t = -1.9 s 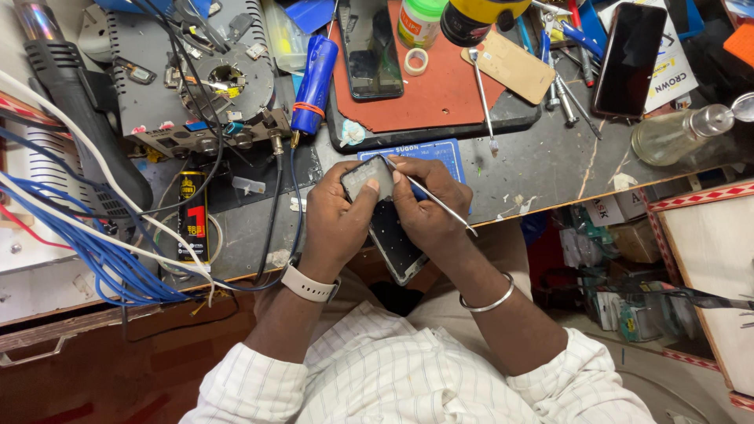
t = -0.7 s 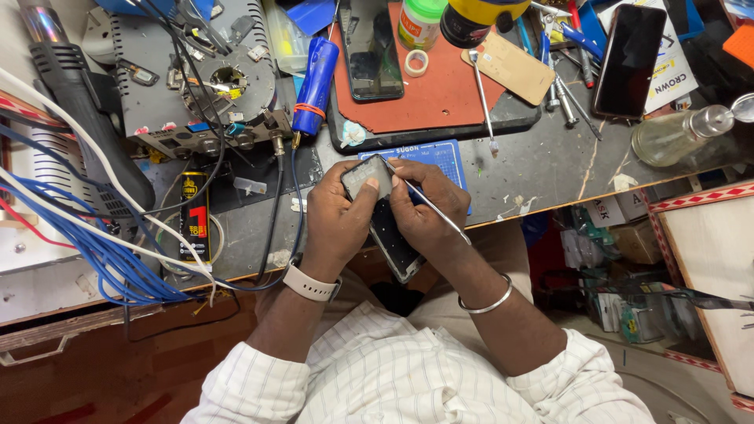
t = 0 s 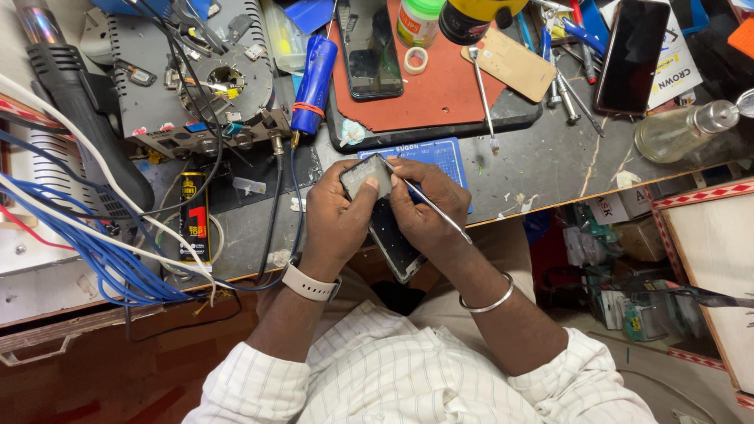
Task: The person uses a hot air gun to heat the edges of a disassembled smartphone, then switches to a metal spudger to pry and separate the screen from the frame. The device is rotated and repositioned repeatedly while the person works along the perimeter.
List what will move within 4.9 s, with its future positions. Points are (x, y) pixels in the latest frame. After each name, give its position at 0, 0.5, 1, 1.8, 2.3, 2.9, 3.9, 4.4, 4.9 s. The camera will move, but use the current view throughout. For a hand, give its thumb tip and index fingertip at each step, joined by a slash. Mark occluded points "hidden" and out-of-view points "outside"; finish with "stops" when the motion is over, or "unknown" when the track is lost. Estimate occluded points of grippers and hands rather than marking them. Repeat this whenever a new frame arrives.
disassembled smartphone frame: (383, 218) (382, 218) (382, 229) (375, 226) (372, 225) (387, 306) outside outside outside
metal spudger: (431, 204) (431, 204) (448, 190) (435, 181) (433, 177) (486, 267) outside (544, 421) outside
left hand: (373, 180)/(371, 168) (373, 181)/(372, 169) (373, 185)/(376, 171) (366, 181)/(371, 168) (361, 179)/(369, 166) (388, 253)/(398, 236) (428, 409)/(446, 388) (422, 405)/(440, 385) (422, 398)/(439, 379)
right hand: (396, 177)/(397, 168) (396, 177)/(399, 169) (407, 179)/(412, 174) (391, 174)/(398, 168) (386, 175)/(396, 168) (422, 249)/(430, 244) (476, 392)/(495, 402) (447, 370)/(459, 374) (428, 372)/(439, 379)

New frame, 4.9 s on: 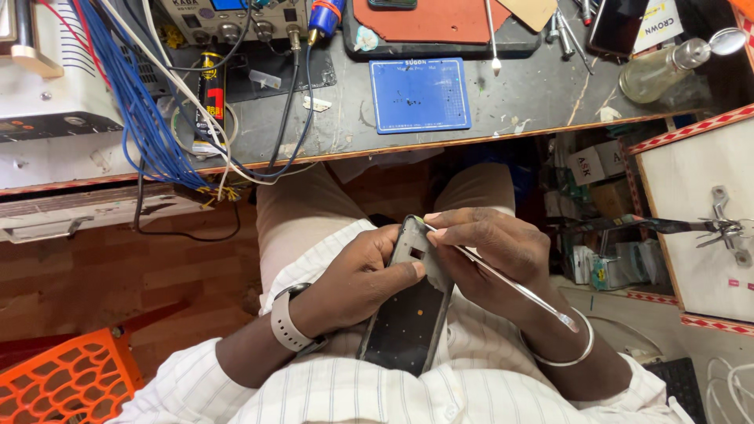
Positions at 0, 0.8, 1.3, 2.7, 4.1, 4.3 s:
disassembled smartphone frame: (408, 296) (408, 297) (409, 289) (354, 323) (361, 325) (362, 325)
metal spudger: (500, 276) (432, 244) (428, 237) (491, 293) (491, 275) (496, 275)
left hand: (420, 269)/(435, 258) (427, 270)/(433, 263) (425, 263)/(431, 258) (384, 297)/(410, 298) (391, 300)/(405, 306) (388, 298)/(402, 301)
right hand: (428, 237)/(440, 235) (425, 220)/(415, 205) (426, 206)/(421, 198) (428, 277)/(434, 269) (424, 280)/(422, 270) (426, 274)/(426, 266)

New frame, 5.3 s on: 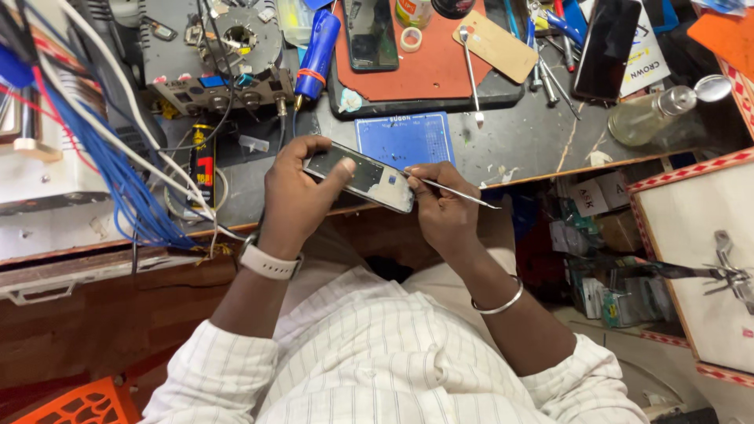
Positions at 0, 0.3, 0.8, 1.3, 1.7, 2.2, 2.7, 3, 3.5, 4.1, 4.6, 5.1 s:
metal spudger: (450, 190) (447, 189) (465, 206) (462, 212) (461, 210) (457, 210) (458, 208) (451, 208) (451, 201) (425, 184) (417, 180) (407, 176)
left hand: (352, 166)/(328, 140) (356, 202)/(348, 161) (357, 199)/(346, 170) (357, 198)/(346, 168) (354, 199)/(347, 170) (355, 198)/(347, 169) (356, 197)/(348, 168) (355, 197)/(347, 169) (348, 194)/(346, 168) stops
right hand: (410, 177)/(416, 173) (408, 178)/(413, 175) (421, 190)/(425, 184) (418, 196)/(423, 189) (417, 194)/(421, 188) (416, 194)/(421, 188) (415, 192)/(422, 187) (412, 191)/(415, 186) (410, 188)/(412, 180) (391, 176)/(392, 170) (381, 171)/(384, 166) (373, 169)/(375, 165)

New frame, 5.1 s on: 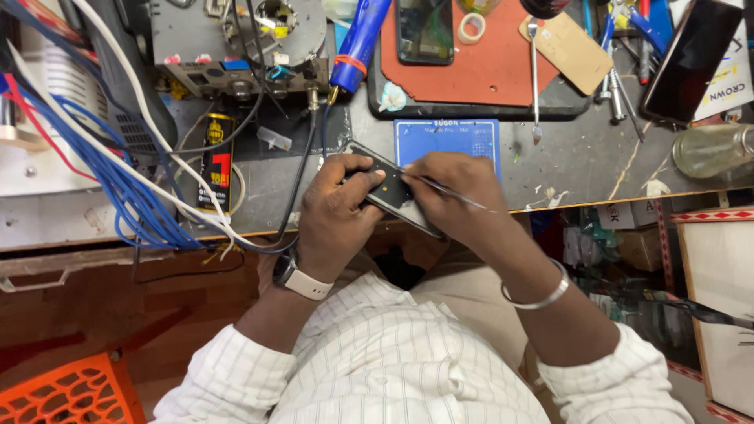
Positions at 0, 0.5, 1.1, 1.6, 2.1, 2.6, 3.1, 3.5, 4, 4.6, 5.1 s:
disassembled smartphone frame: (395, 191) (394, 190) (392, 198) (388, 209) (389, 211) (388, 207) stops
metal spudger: (447, 190) (429, 176) (399, 150) (413, 157) (415, 168) (412, 164) (411, 168) (411, 168) (411, 170) (410, 174) (410, 165)
left hand: (377, 199)/(380, 172) (376, 198)/(379, 173) (376, 198)/(377, 176) (377, 196)/(369, 174) (372, 197)/(366, 186) (371, 196)/(365, 188) (370, 194)/(364, 186) (371, 194)/(367, 181) (373, 195)/(367, 183) (371, 195)/(364, 187) (375, 193)/(367, 178)
right hand: (408, 178)/(411, 173) (393, 166)/(396, 159) (366, 145)/(370, 141) (370, 149)/(376, 144) (367, 160)/(376, 157) (372, 153)/(377, 150) (369, 154)/(376, 153) (365, 160)/(374, 157) (368, 159)/(376, 155) (373, 158)/(381, 157) (377, 154)/(386, 153)

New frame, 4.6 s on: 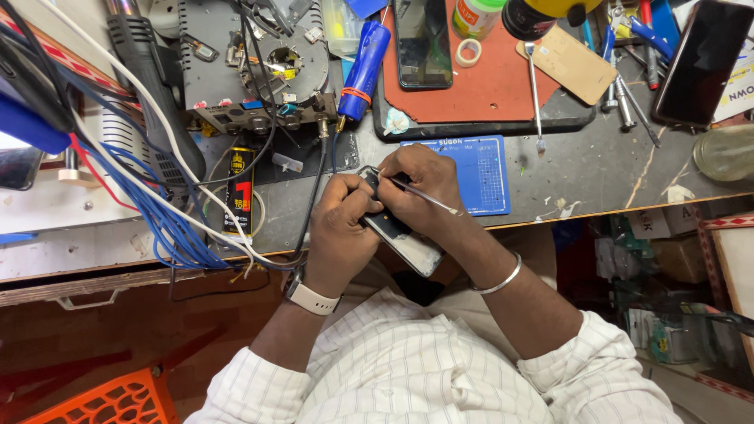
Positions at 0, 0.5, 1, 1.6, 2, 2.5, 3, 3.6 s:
metal spudger: (418, 192) (418, 183) (434, 169) (432, 174) (431, 175) (431, 178) (429, 183) (423, 183)
right hand: (382, 179)/(389, 177) (386, 174)/(394, 173) (389, 159)/(397, 156) (389, 169)/(399, 166) (390, 169)/(399, 167) (385, 167)/(395, 165) (386, 171)/(395, 172) (384, 167)/(390, 166)

